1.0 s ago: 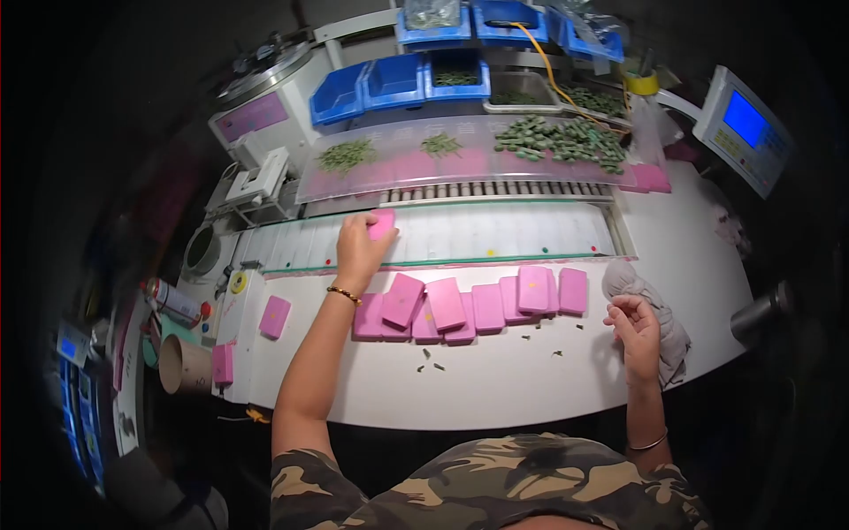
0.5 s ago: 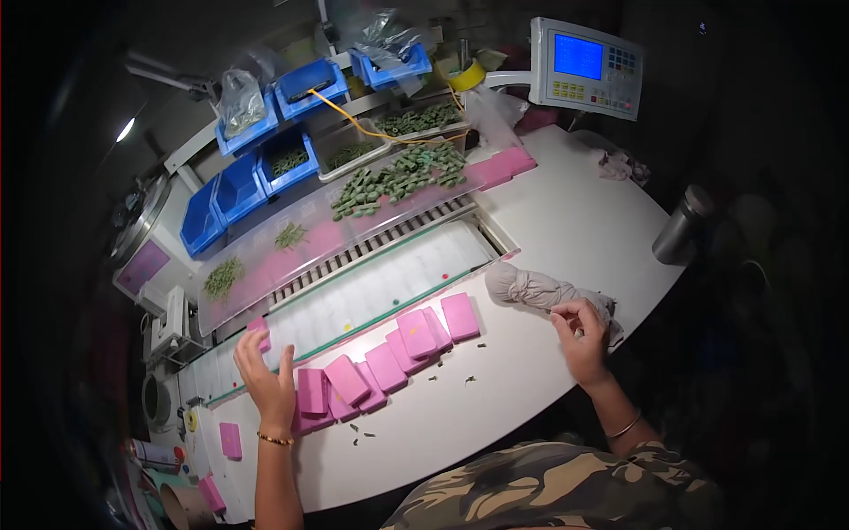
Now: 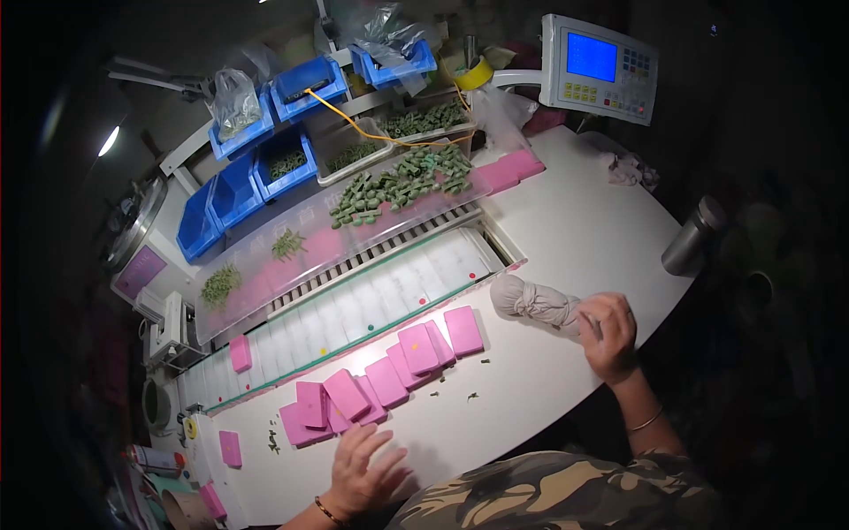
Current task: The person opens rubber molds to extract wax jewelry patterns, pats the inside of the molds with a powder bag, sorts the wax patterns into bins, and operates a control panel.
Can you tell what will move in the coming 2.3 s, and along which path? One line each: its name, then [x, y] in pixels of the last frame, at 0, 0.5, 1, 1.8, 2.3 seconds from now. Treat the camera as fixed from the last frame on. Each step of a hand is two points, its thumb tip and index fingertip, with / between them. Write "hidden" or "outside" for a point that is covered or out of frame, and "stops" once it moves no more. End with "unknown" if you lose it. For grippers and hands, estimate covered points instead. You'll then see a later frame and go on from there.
left hand: [406, 468]/[398, 451] [414, 471]/[423, 456] [411, 477]/[417, 452] [428, 480]/[427, 452] [428, 483]/[429, 457]
right hand: [583, 314]/[586, 307] [588, 187]/[591, 167] [609, 116]/[610, 101] [596, 127]/[598, 111] [539, 214]/[543, 196]

